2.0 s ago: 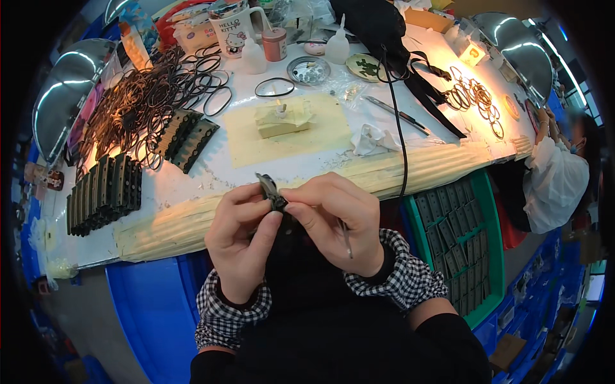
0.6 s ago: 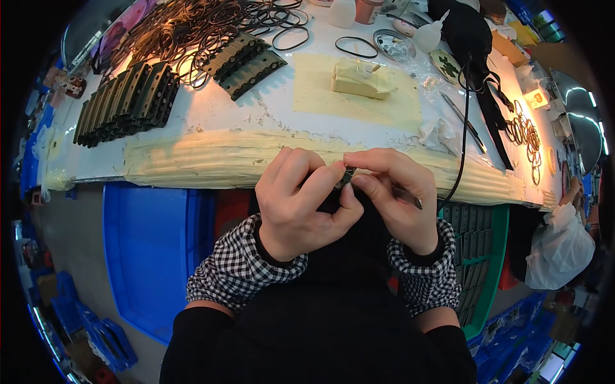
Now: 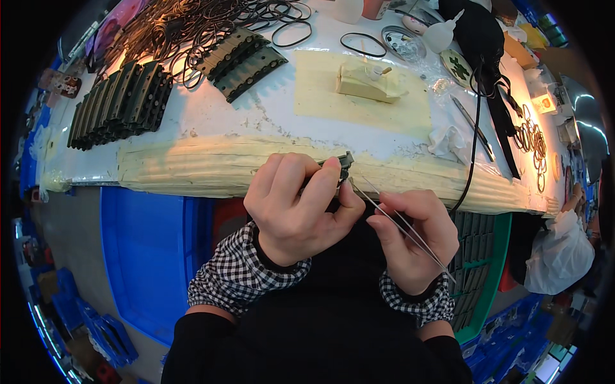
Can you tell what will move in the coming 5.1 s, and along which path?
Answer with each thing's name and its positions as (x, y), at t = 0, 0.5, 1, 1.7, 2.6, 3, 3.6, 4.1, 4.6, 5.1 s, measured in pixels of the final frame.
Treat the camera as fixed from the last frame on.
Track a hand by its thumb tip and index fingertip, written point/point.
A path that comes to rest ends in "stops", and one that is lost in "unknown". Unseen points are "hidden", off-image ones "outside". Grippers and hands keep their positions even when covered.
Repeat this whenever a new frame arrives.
dark green model tank chassis: (342, 166) (343, 163) (343, 163) (341, 163) (338, 96) (344, 104) stops
metal tweezers: (404, 228) (395, 233) (376, 248) (396, 230) (420, 101) (445, 95) (427, 95) (411, 96) (428, 99) (443, 101)
thin glue applicator stick: (383, 72) (383, 72) (383, 72) (383, 72) (384, 81) (385, 86) (370, 90) (384, 68) (374, 91) (391, 74)
left hand: (335, 184)/(334, 165) (335, 181)/(334, 162) (336, 182)/(334, 162) (337, 181)/(334, 162) (329, 110)/(330, 86) (331, 121)/(334, 94) (334, 121)/(336, 95) (335, 125)/(337, 99) (338, 123)/(338, 101) (332, 122)/(331, 100)
right hand: (372, 220)/(386, 195) (364, 215)/(376, 198) (349, 219)/(361, 200) (359, 211)/(369, 192) (394, 78)/(400, 64) (413, 68)/(406, 72) (400, 69)/(387, 77) (397, 67)/(403, 63) (397, 73)/(391, 76) (412, 66)/(412, 70)

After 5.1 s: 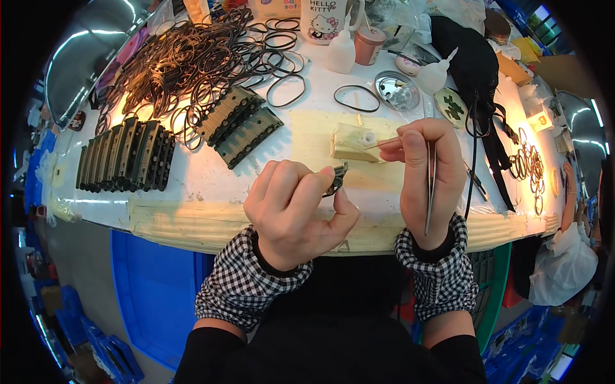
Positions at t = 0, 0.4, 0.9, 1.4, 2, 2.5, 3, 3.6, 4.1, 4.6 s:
dark green model tank chassis: (337, 179) (324, 187) (319, 190) (319, 190) (311, 188) (324, 181) (325, 182) (322, 181) (323, 188) (338, 177)
metal tweezers: (430, 168) (437, 176) (394, 178) (421, 171) (408, 180) (378, 200) (374, 203) (374, 198) (366, 206) (397, 185)
thin glue applicator stick: (381, 144) (382, 149) (341, 157) (360, 143) (372, 137) (380, 133) stops
left hand: (326, 192)/(323, 176) (302, 177)/(301, 173) (296, 173)/(301, 171) (300, 173)/(302, 169) (282, 165)/(289, 169) (294, 163)/(313, 163) (294, 169)/(309, 165) (286, 171)/(305, 167) (289, 177)/(301, 174) (308, 189)/(320, 154)
right hand: (401, 134)/(402, 136) (394, 148)/(407, 142) (351, 149)/(356, 152) (380, 134)/(385, 135) (363, 157)/(384, 124) (334, 190)/(342, 153) (333, 199)/(337, 164) (333, 198)/(339, 162) (336, 203)/(331, 170) (357, 176)/(355, 145)

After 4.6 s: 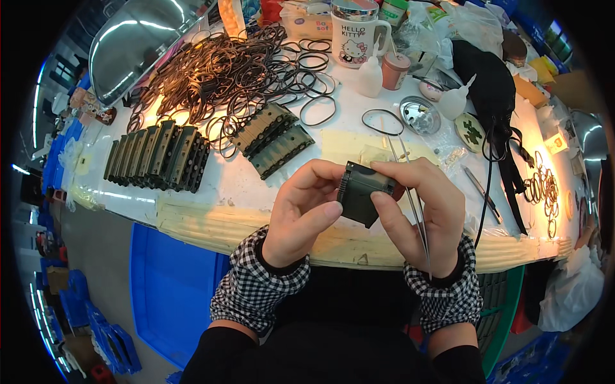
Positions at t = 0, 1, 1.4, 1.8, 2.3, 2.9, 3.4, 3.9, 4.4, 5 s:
dark green model tank chassis: (363, 194) (341, 196) (336, 197) (339, 198) (349, 184) (342, 175) (339, 177) (337, 184) (324, 172) (333, 182)
metal tweezers: (414, 204) (384, 217) (377, 219) (377, 219) (410, 211) (425, 197) (417, 201) (420, 206) (465, 189) (458, 188)
thin glue applicator stick: (404, 156) (404, 156) (404, 156) (404, 156) hidden hidden hidden hidden hidden (403, 171)
left hand: (335, 203)/(348, 172) (320, 192)/(322, 185) (319, 190)/(320, 190) (321, 190)/(321, 191) (353, 192)/(341, 167) (341, 186)/(335, 174) (340, 187)/(332, 177) (340, 190)/(332, 178) (329, 183)/(324, 170) (334, 192)/(332, 180)
right hand: (379, 194)/(380, 166) (351, 204)/(353, 181) (345, 207)/(350, 184) (346, 204)/(351, 185) (377, 189)/(386, 167) (397, 168)/(405, 143) (389, 172)/(396, 147) (386, 179)/(393, 155) (440, 149)/(438, 138) (437, 154)/(427, 153)

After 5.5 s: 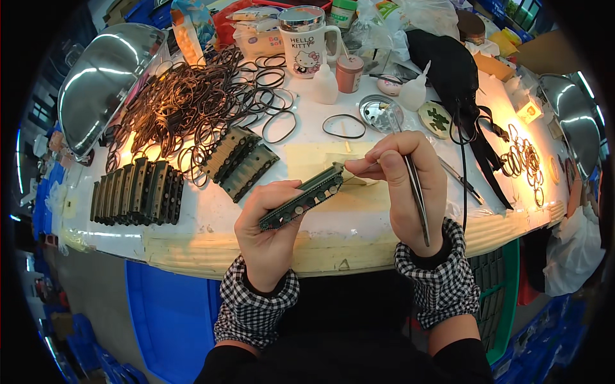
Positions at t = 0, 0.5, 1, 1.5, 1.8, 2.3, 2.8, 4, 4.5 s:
dark green model tank chassis: (302, 198) (299, 197) (301, 201) (306, 205) (303, 204) (269, 199) (292, 218) (309, 243) (287, 272)
metal tweezers: (414, 182) (386, 177) (382, 189) (385, 191) (383, 196) (405, 190) (375, 250) (383, 272) (388, 305)
thin glue applicator stick: (356, 175) (361, 158) hidden hidden hidden (361, 158) stops
left hand: (306, 207)/(300, 196) (304, 204)/(297, 195) (305, 208)/(299, 200) (304, 213)/(302, 202) (303, 212)/(295, 200) (276, 201)/(272, 192) (290, 219)/(296, 209) (252, 221)/(296, 216) (277, 294)/(270, 276)
right hand: (386, 152)/(376, 155) (371, 156)/(374, 142) (352, 186)/(351, 163) (357, 188)/(357, 164) (354, 190)/(355, 167) (373, 171)/(376, 156) (330, 231)/(340, 218) (335, 268)/(359, 257) (349, 296)/(367, 293)

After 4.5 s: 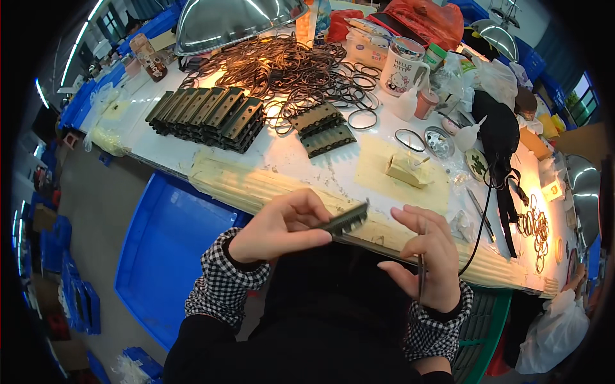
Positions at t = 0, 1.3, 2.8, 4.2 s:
dark green model tank chassis: (343, 221) (335, 161) (358, 200) (373, 228)
metal tweezers: (421, 269) (428, 273) (432, 249) (434, 235)
left hand: (326, 237)/(325, 220) (306, 165)/(338, 147) (330, 203)/(365, 190) (343, 228)/(379, 219)
right hand: (390, 255)/(410, 251) (401, 262)/(416, 258) (409, 239)/(424, 207) (437, 226)/(409, 224)

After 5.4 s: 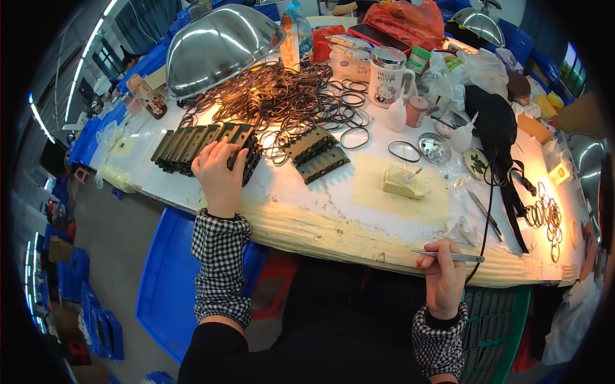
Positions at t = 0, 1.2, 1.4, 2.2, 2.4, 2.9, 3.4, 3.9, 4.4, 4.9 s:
dark green model tank chassis: (236, 142) (264, 156) stops
metal tweezers: (450, 256) hidden hidden hidden hidden (498, 265) (427, 260) (455, 243) stops
dark green model tank chassis: (308, 143) (295, 189) (293, 187) (289, 188) (292, 186) (295, 201) (355, 247) (351, 242) stops
black rubber track loop: hidden hidden hidden (555, 271) (552, 284) (482, 242) (398, 242) stops
left hand: (245, 151)/(234, 148) (294, 188)/(300, 164) (291, 181)/(297, 160) (291, 179)/(296, 164) (290, 178)/(297, 169) (293, 196)/(303, 172) (353, 268)/(383, 233) (347, 243)/(378, 215) (349, 241)/(378, 213) (345, 245)/(377, 216)
right hand: (446, 244)/(430, 248) (560, 228)/(561, 226) (560, 220)/(562, 218) (564, 274)/(567, 270) (561, 286)/(563, 283) (496, 241)/(501, 234) (415, 236)/(416, 229) (421, 236)/(414, 224) (417, 236)/(409, 225) (420, 239)/(412, 229)

